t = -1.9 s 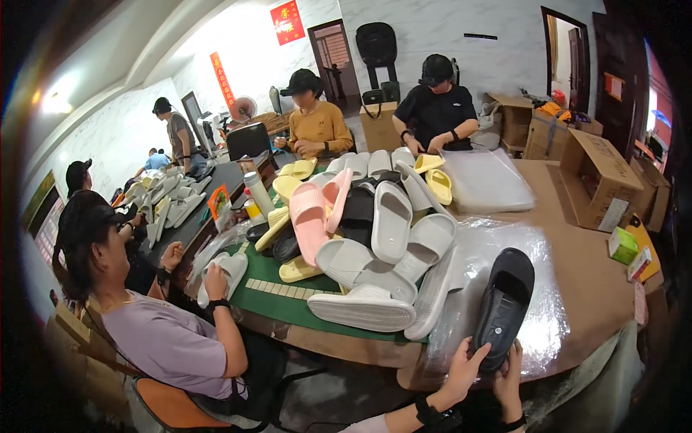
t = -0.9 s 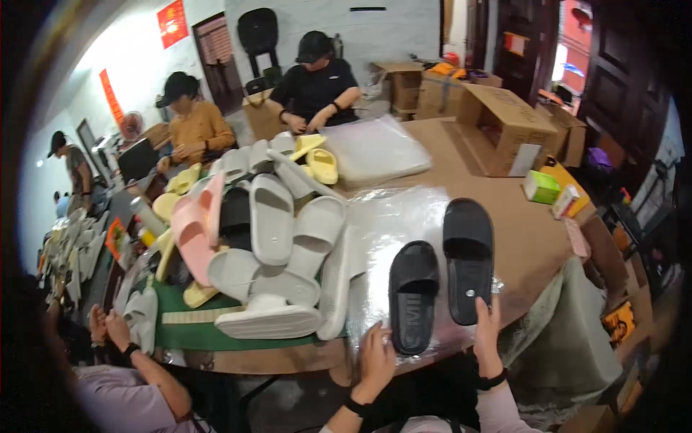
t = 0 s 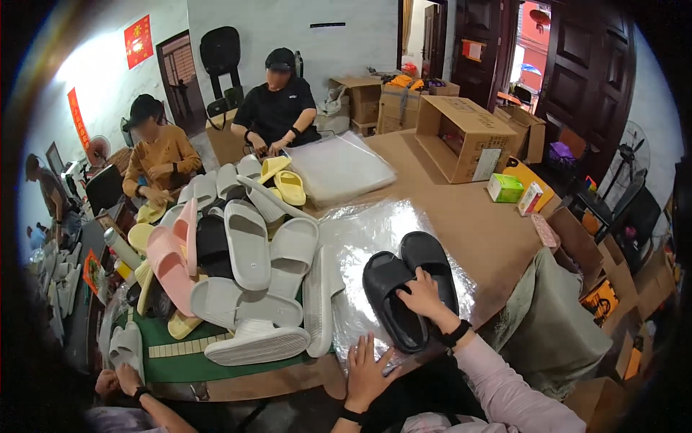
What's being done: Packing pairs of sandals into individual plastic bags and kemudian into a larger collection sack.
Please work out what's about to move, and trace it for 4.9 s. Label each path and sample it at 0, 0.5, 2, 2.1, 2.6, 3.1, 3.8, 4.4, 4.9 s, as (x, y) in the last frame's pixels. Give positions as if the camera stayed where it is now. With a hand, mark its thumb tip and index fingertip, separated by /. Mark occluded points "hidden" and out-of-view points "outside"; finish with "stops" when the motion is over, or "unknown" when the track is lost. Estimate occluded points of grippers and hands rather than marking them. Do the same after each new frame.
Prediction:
black sandal with size sticker: (429, 268) (450, 273) (423, 321) (414, 330) (424, 344) (448, 312) (423, 264) (429, 271) (430, 278)
black sandal: (393, 301) (440, 305) (440, 358) (434, 367) (445, 372) (429, 357) (387, 289) (389, 294) (383, 294)
clear plastic bag: (384, 265) (384, 265) (391, 270) (391, 272) (394, 271) (397, 272) (397, 282) stops
left hand: (401, 367)/(389, 350) (397, 366)/(393, 341) (398, 360)/(389, 346) (392, 360)/(386, 345) (381, 347)/(381, 324) (391, 360)/(399, 334) (417, 360)/(428, 339) (381, 346)/(378, 335) (374, 351)/(373, 341)
right hand: (396, 293)/(402, 287) (451, 307)/(453, 292) (451, 363)/(445, 343) (453, 373)/(441, 348) (468, 371)/(450, 351) (444, 357)/(457, 352) (393, 293)/(400, 281) (442, 343)/(458, 317) (395, 380)/(396, 334)

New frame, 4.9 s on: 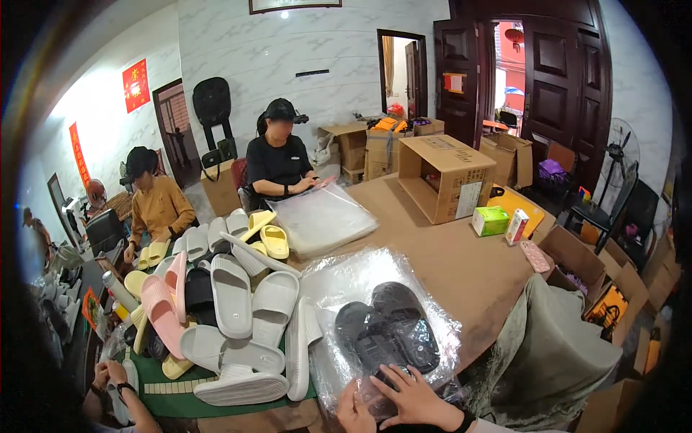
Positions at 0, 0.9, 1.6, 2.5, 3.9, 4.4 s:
black sandal with size sticker: (407, 324) (462, 260) (467, 252) stops
black sandal: (364, 341) (435, 271) (445, 264) stops
clear plastic bag: (378, 328) (452, 273) (459, 264) stops
light grey sandal: (299, 346) (299, 346) (299, 346) (300, 342) (359, 313) (315, 336)
left hand: (355, 395)/(354, 386) (388, 396)/(372, 376) (380, 397)/(362, 378) (306, 393)/(286, 376) (346, 389)/(337, 376) (315, 387)/(322, 378)
right hand: (379, 423)/(376, 379) (457, 308)/(447, 292) (355, 385)/(353, 367) (353, 386)/(352, 368) (362, 387)/(362, 367) (362, 381)/(363, 364)

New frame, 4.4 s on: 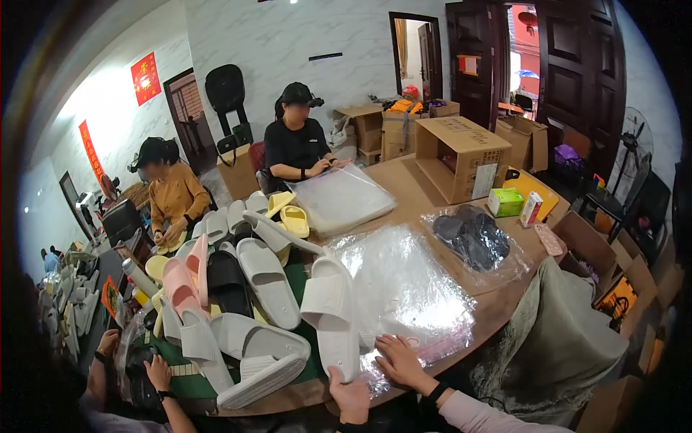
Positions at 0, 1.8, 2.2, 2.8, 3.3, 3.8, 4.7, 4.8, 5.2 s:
light grey sandal: (332, 314) (364, 330) (362, 327) (354, 326) (378, 331) (395, 337) outside outside outside
light grey sandal: (291, 285) (291, 285) (408, 315) (404, 314) (422, 319) (427, 313) (389, 387) (393, 388) (395, 395)
left hand: (331, 365)/(338, 356) (382, 390)/(378, 376) (377, 386)/(367, 372) (388, 381)/(376, 366) (392, 379)/(380, 363) (384, 378)/(379, 366) (365, 377)/(361, 360) (362, 376)/(361, 360) (358, 369)/(358, 354)
right hand: (376, 359)/(377, 342) (392, 380)/(394, 398) (374, 349)/(373, 339) (374, 340)/(378, 318) (397, 346)/(400, 325) (422, 361)/(424, 339) (426, 432)/(401, 422) (426, 431)/(400, 421) outside/(393, 425)

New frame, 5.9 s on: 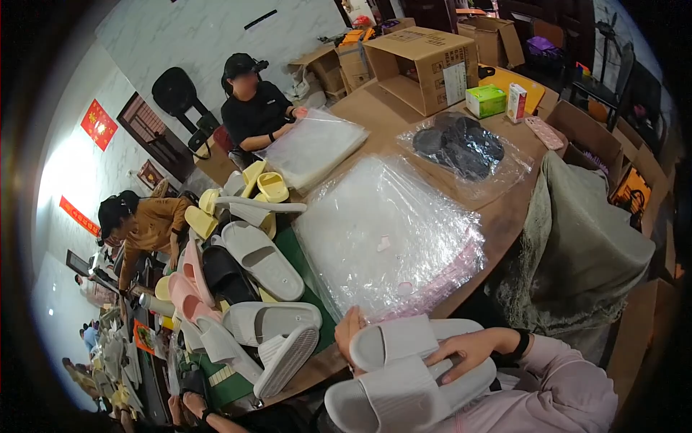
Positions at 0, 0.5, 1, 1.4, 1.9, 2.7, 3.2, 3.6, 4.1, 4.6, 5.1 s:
light grey sandal: (405, 395) (414, 328) (403, 314) (384, 289) (369, 257) (369, 262) (369, 273) (374, 282) (418, 165) (417, 155) (417, 155)
light grey sandal: (414, 342) (455, 283) (450, 274) (436, 259) (423, 241) (411, 234) (405, 255) (406, 254) (441, 140) (441, 128) (441, 128)
clear plastic bag: (387, 240) (381, 236) (376, 241) (379, 245) (386, 251) (387, 253) (379, 253) (392, 262) (427, 167) (442, 149) (442, 149)
left hand: (363, 320)/(357, 307) (348, 318)/(337, 304) (390, 321)/(389, 302) (426, 338)/(434, 318) (451, 356)/(465, 338) (420, 338)/(413, 315) (403, 323)/(400, 300) (410, 324)/(413, 299) (424, 302)/(406, 282) (424, 309)/(407, 289) (382, 325)/(365, 309)
right hand: (445, 386)/(415, 375) (444, 340)/(430, 313) (429, 332)/(423, 307) (414, 314)/(411, 290) (392, 283)/(395, 257) (406, 296)/(393, 273) (463, 306)/(469, 252) (447, 297)/(430, 272) (470, 165)/(465, 151) (446, 232)/(433, 206) (416, 313)/(407, 292)

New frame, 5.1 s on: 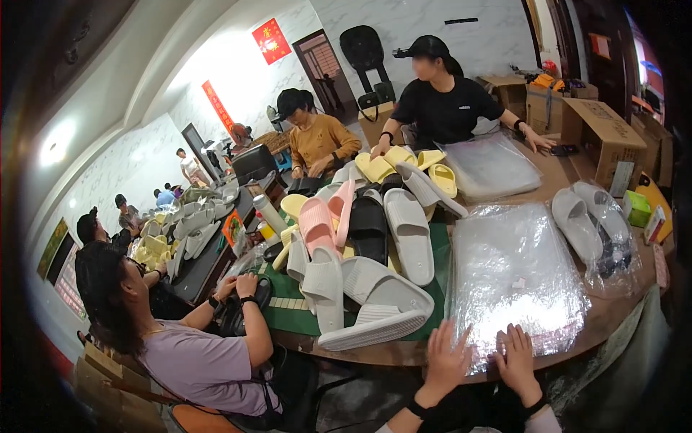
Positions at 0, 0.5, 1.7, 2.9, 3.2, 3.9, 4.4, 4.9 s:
light grey sandal: (373, 327) (372, 329) (355, 338) (440, 338) (470, 349) (481, 321) (488, 322) (493, 316)
light grey sandal: (387, 286) (387, 286) (405, 324) (496, 344) (532, 324) (547, 301) (535, 308) (540, 313)
left hand: (472, 349)/(471, 327) (393, 340)/(368, 315) (334, 350)/(349, 321) (412, 323)/(434, 313) (424, 322)/(448, 315) (452, 309)/(480, 306) (476, 321)/(476, 308) (483, 316)/(482, 316)
right hand: (496, 357)/(502, 335) (488, 359)/(497, 337) (490, 358)/(498, 337) (505, 368)/(503, 349) (543, 340)/(533, 329) (568, 311)/(544, 301) (549, 311)/(544, 303) (543, 323)/(546, 308)

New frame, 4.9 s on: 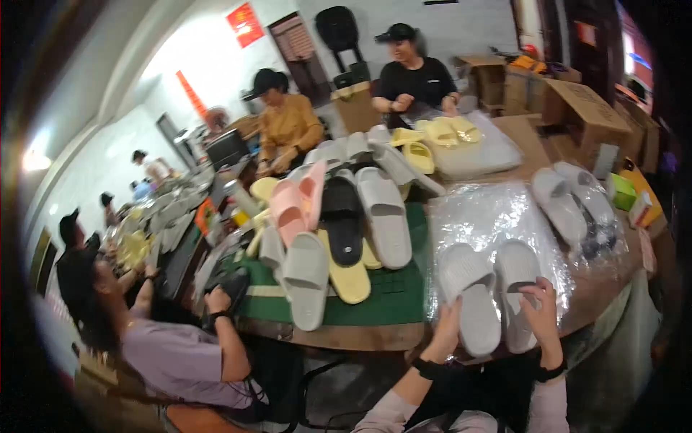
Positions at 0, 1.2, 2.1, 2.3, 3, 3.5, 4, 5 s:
light grey sandal: (470, 297) (492, 337) (479, 386) (470, 395) (466, 396) (470, 387) (489, 379) (490, 316)
light grey sandal: (519, 292) (527, 295) (508, 335) (501, 346) (492, 351) (496, 345) (512, 331) (536, 288)
clear plastic bag: (495, 233) (495, 233) (495, 233) (495, 233) (485, 262) (485, 262) (484, 263) (470, 281)
left hand: (459, 297)/(458, 296) (472, 341)/(468, 314) (465, 345)/(470, 327) (463, 342)/(467, 323) (459, 343)/(470, 319) (463, 331)/(472, 311) (469, 317)/(473, 300) (501, 327)/(513, 306)
right hand: (524, 302)/(526, 287) (523, 350)/(526, 332) (516, 397)/(510, 382) (517, 407)/(508, 391) (513, 403)/(501, 388) (513, 403)/(499, 384) (518, 379)/(512, 368) (511, 336)/(512, 317)

